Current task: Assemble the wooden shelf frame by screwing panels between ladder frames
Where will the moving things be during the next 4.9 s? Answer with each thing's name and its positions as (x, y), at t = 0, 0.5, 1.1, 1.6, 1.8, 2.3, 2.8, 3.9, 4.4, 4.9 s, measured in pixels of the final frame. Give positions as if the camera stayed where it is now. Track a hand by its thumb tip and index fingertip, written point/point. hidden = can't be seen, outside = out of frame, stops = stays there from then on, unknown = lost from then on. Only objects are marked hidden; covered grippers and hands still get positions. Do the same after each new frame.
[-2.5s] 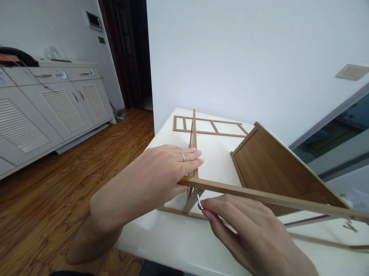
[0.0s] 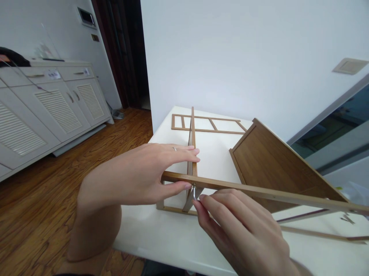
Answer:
silver hex key: (194, 194) (195, 193) (194, 192) (195, 194) (196, 197) (195, 190) hidden (179, 194) (177, 193) (177, 190)
left hand: (188, 181)/(202, 161) (184, 181)/(201, 166) (186, 182)/(200, 164) (186, 182)/(200, 164) (186, 182)/(200, 165) (187, 180)/(200, 170) (194, 181)/(203, 166) (191, 164)/(201, 167) (192, 156)/(201, 166) (212, 134)/(201, 157)
right hand: (202, 201)/(201, 208) (209, 208)/(198, 199) (216, 218)/(192, 201) (211, 231)/(193, 206) (207, 227)/(196, 210) (194, 229)/(191, 216) (181, 221)/(186, 209) (173, 202)/(167, 193) (174, 198)/(167, 195) (173, 196)/(169, 191)

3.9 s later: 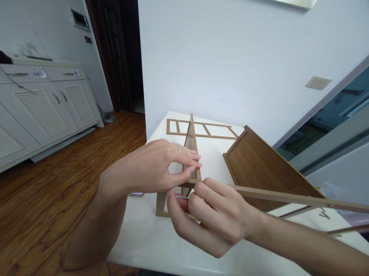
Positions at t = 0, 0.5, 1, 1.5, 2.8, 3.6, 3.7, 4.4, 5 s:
wooden ladder frame with two attached shelf panels: (248, 192) (251, 192) (251, 191) (255, 192) (256, 194) (252, 194) (251, 193) (251, 194) (260, 196)
silver hex key: (183, 197) (180, 196) (180, 193) (179, 191) (209, 203) (198, 202) (198, 202) (192, 205) (205, 204)
left hand: (192, 168)/(200, 171) (193, 160)/(201, 169) (211, 140)/(199, 161) (199, 142)/(194, 160) (205, 147)/(198, 163) (206, 147)/(198, 163) (207, 147)/(198, 163) (207, 146)/(199, 163) (212, 150)/(208, 160)
right hand: (177, 205)/(171, 197) (177, 202)/(171, 199) (177, 200)/(172, 195) (176, 199)/(168, 188) (221, 204)/(218, 206) (192, 203)/(186, 217) (186, 204)/(182, 213) (185, 203)/(197, 204) (209, 187)/(210, 185)

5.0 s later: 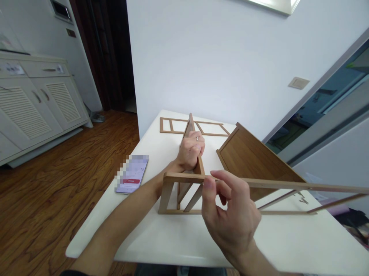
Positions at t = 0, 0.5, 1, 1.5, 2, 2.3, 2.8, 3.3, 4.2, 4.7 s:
wooden ladder frame with two attached shelf panels: (251, 183) (244, 182) (244, 182) (244, 182) (243, 182) (243, 182) (242, 182) (243, 182) (251, 183) (243, 181)
silver hex key: (203, 194) (212, 192) (206, 194) (198, 195) (198, 195) (192, 197) (188, 192) (196, 192) (211, 191) (218, 191)
left hand: (207, 145)/(203, 154) (202, 141)/(196, 157) (202, 142)/(196, 157) (203, 142)/(196, 157) (203, 142)/(197, 157) (203, 142)/(196, 157) (204, 141)/(197, 157) stops
right hand: (206, 177)/(207, 175) (221, 189)/(225, 187) (211, 197)/(209, 200) (185, 196)/(179, 198) (189, 195)/(201, 201) (194, 193)/(193, 192) (188, 185)/(200, 203) (199, 176)/(200, 168) (219, 176)/(212, 177) (210, 191)/(219, 181)

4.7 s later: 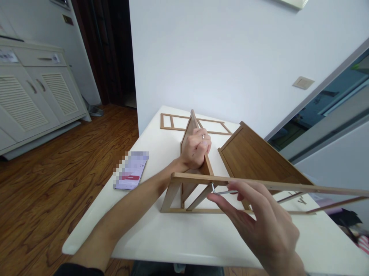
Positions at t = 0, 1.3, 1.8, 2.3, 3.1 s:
silver hex key: (224, 192) (220, 196) (213, 187) (198, 201) (213, 200)
right hand: (215, 191)/(225, 182) (216, 190)/(223, 200) (209, 190)/(201, 210) (205, 193)/(190, 214) (207, 200)/(196, 211)

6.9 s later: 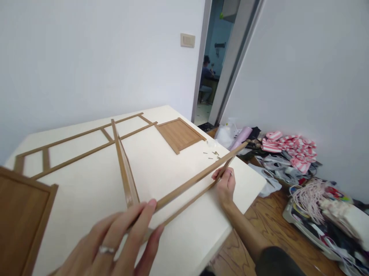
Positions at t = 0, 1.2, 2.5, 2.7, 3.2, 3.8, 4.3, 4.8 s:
wooden ladder frame with two attached shelf panels: (138, 210) (122, 192) (127, 209) (125, 201) (126, 207) stops
small wooden shelf panel: (180, 134) (180, 134) (182, 133) (181, 133) (181, 133) (181, 133) (178, 123) (174, 128)
left hand: (149, 227)/(154, 207) (118, 193)/(117, 175) (104, 240)/(120, 248) (120, 224)/(132, 228) (114, 248)/(124, 243) (171, 173)/(155, 189) (194, 144)/(200, 140) (195, 149)/(196, 142)
right hand: (228, 167)/(219, 171) (212, 160)/(207, 160) (198, 134)/(200, 131) (198, 135)/(200, 132) (194, 133)/(195, 130) (195, 134)/(195, 130) (192, 132)/(192, 127) (189, 135)/(187, 128)

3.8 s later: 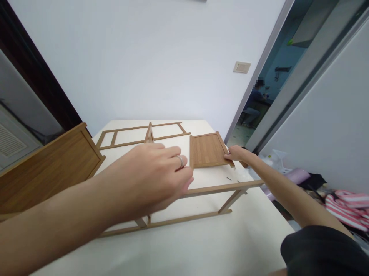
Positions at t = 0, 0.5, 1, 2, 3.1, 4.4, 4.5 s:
wooden ladder frame with two attached shelf panels: (144, 217) (144, 217) (144, 217) (144, 217) (152, 245) (182, 222) (182, 224)
small wooden shelf panel: (209, 150) (208, 140) (203, 143) (215, 154) (234, 168) (247, 176) (247, 177)
left hand: (188, 178)/(172, 186) (218, 165)/(224, 163) (217, 170)/(220, 163) (242, 200)/(235, 190) (257, 222)/(264, 208) (262, 223)/(265, 209) (264, 224)/(265, 209)
right hand: (223, 156)/(225, 152) (220, 153)/(221, 148) (215, 154)/(216, 148) (214, 159)/(217, 153) (226, 167)/(238, 175) (238, 195)/(239, 195) (239, 195)/(241, 195)

